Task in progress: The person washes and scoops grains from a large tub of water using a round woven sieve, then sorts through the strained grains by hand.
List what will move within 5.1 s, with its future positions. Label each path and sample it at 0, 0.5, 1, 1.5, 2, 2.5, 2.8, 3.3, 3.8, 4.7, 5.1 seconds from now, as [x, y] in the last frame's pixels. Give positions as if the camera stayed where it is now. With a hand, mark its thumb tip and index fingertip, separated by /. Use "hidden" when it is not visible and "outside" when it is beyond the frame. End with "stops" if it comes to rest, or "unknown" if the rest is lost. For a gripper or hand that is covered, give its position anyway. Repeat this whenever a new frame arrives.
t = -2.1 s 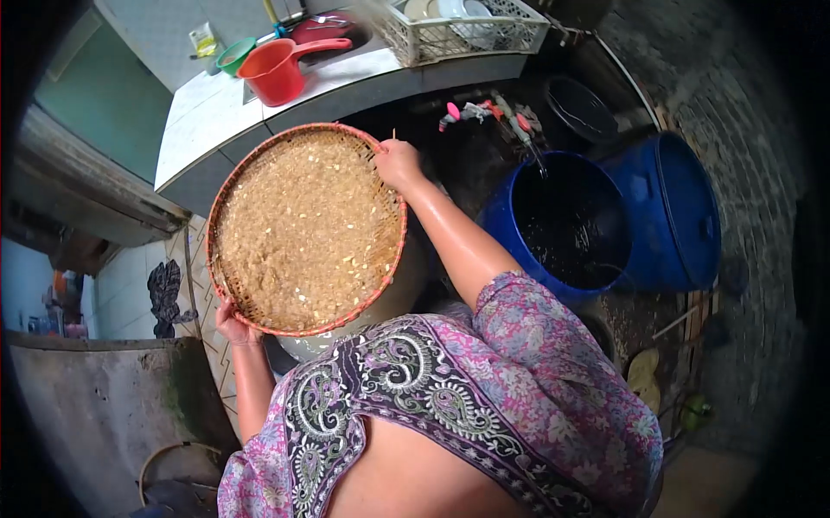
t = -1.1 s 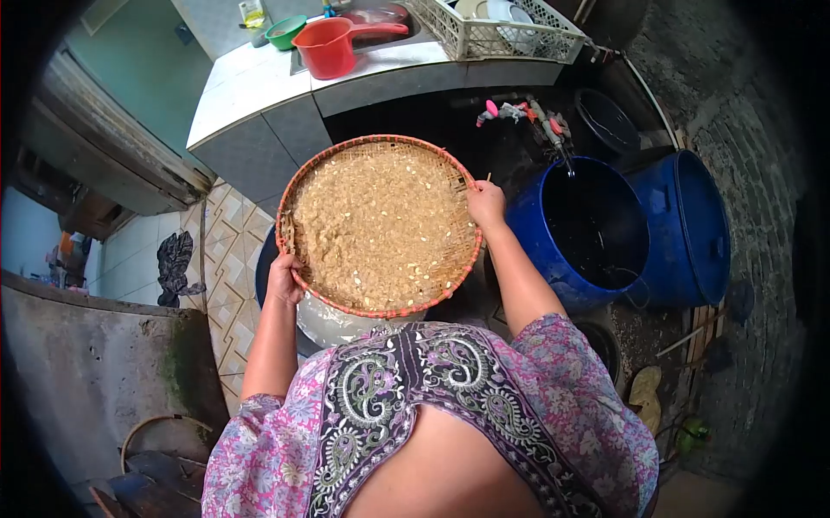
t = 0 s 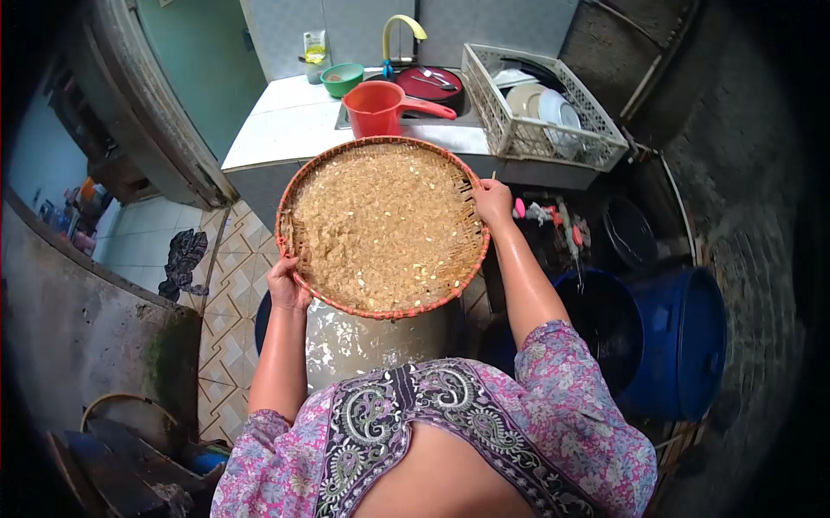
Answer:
left hand: [295, 260]/[305, 236] [299, 270]/[304, 241] [308, 275]/[322, 258] [342, 289]/[349, 266] [346, 289]/[352, 265] [347, 286]/[354, 266] [347, 285]/[354, 266] [349, 285]/[355, 265] [347, 283]/[353, 264] stops
right hand: [476, 191]/[475, 187] [466, 172]/[465, 169] [461, 169]/[465, 163] [476, 178]/[476, 170] [455, 216]/[455, 216] [430, 221]/[426, 223] [433, 224]/[432, 223] [424, 204]/[420, 196] [445, 199]/[443, 194] [457, 200]/[459, 200] [448, 208]/[444, 210]

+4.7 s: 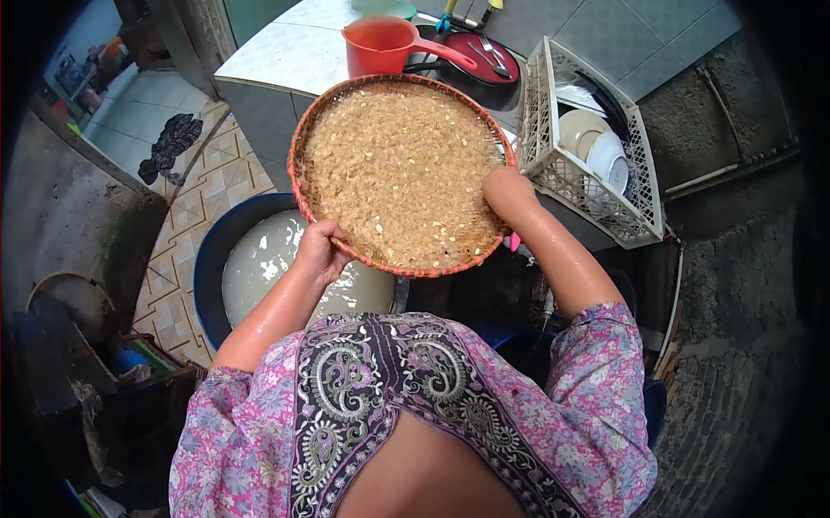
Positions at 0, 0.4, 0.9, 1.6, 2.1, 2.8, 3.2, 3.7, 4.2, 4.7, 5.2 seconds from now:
right hand: [497, 187]/[497, 188] [481, 190]/[475, 189] [471, 174]/[472, 174] [464, 145]/[466, 143] [474, 173]/[478, 171] [468, 201]/[467, 206] [466, 211]/[464, 210] [467, 204]/[463, 205] [467, 219]/[464, 218] [441, 222]/[439, 216] [463, 180]/[462, 179]

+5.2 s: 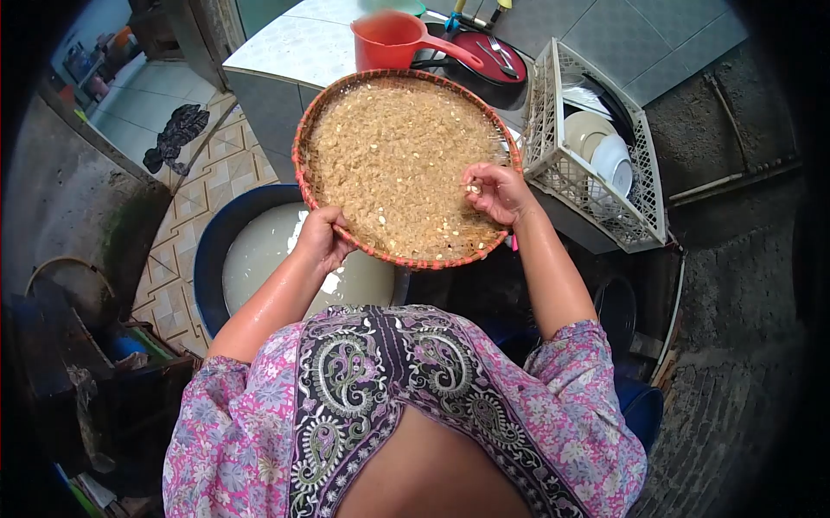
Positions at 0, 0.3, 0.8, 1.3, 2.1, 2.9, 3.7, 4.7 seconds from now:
right hand: [468, 180]/[466, 180] [450, 218]/[445, 213] [455, 219]/[449, 215] [464, 187]/[468, 187] [459, 194]/[454, 191] [467, 209]/[463, 208] [475, 236]/[467, 230] [425, 180]/[429, 182]

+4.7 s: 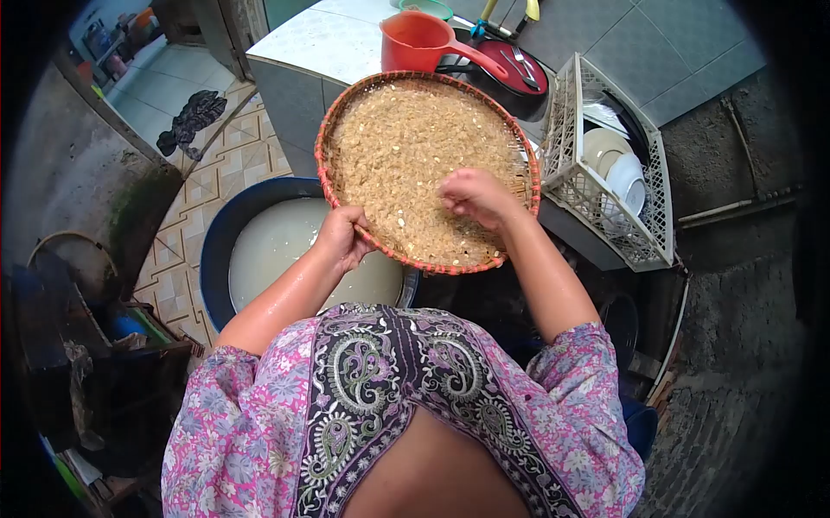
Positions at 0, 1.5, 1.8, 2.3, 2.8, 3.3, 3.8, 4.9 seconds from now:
right hand: [445, 189]/[450, 192] [447, 156]/[444, 155] [408, 144]/[405, 144] [428, 132]/[426, 134] [478, 127]/[480, 124] [474, 120]/[479, 119] [487, 109]/[484, 107] [404, 98]/[403, 94]

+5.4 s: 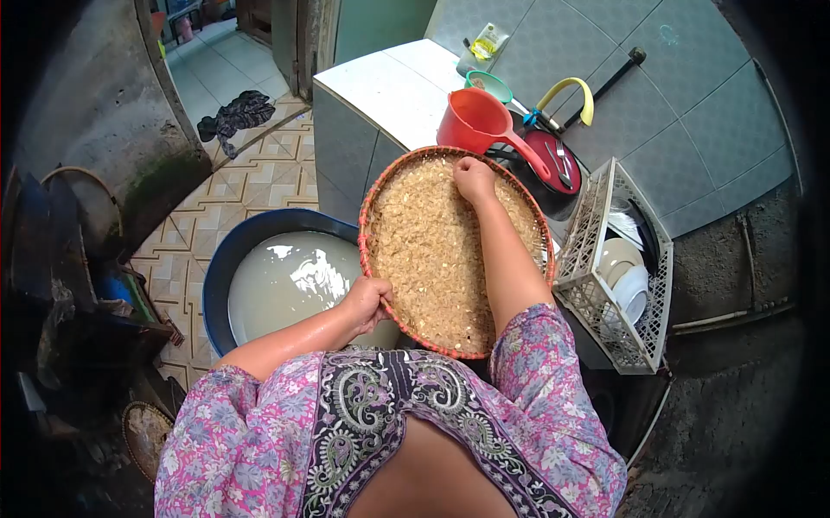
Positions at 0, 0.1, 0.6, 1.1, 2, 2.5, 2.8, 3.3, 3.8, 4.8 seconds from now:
right hand: [455, 169]/[455, 169] [448, 173]/[448, 171] [450, 172]/[448, 170] [409, 201]/[408, 195] [408, 204]/[412, 199] [417, 194]/[413, 187] [412, 203]/[411, 200] [415, 198]/[414, 193] [458, 227]/[463, 229] [433, 178]/[433, 180]

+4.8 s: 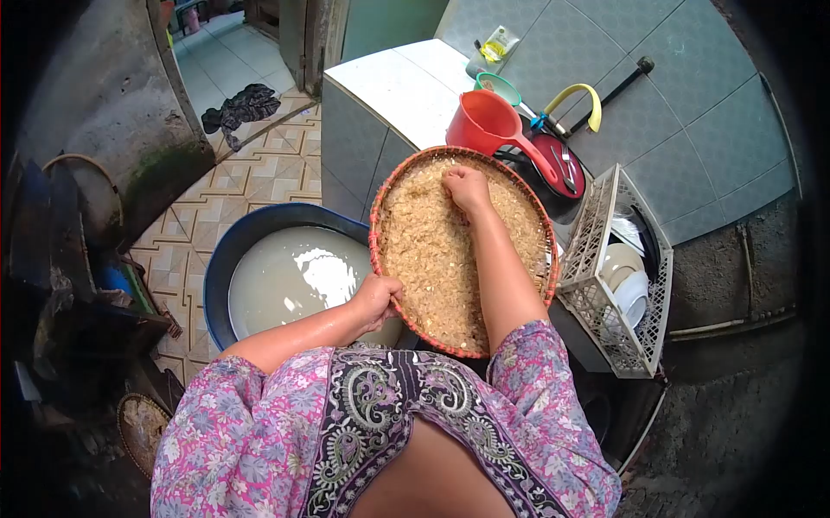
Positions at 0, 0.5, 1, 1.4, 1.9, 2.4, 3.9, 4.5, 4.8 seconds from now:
round woven sieve with orange rim: [464, 251] [464, 251] [464, 252] [466, 255] [467, 257] [477, 267] [475, 264] [468, 260] [469, 259]
left hand: [399, 293]/[404, 291] [399, 289]/[400, 287] [396, 289]/[397, 288] [395, 292]/[406, 281] [395, 287]/[405, 277] [400, 287]/[411, 272] [409, 296]/[417, 285] [398, 300]/[404, 286] [401, 300]/[404, 293]
right hand: [443, 177]/[443, 179] [434, 176]/[438, 173] [494, 227]/[494, 228] [531, 247]/[521, 253] [435, 291]/[433, 283] [582, 375]/[577, 373] [480, 327]/[466, 310] [485, 304]/[487, 305] [498, 255]/[493, 251]

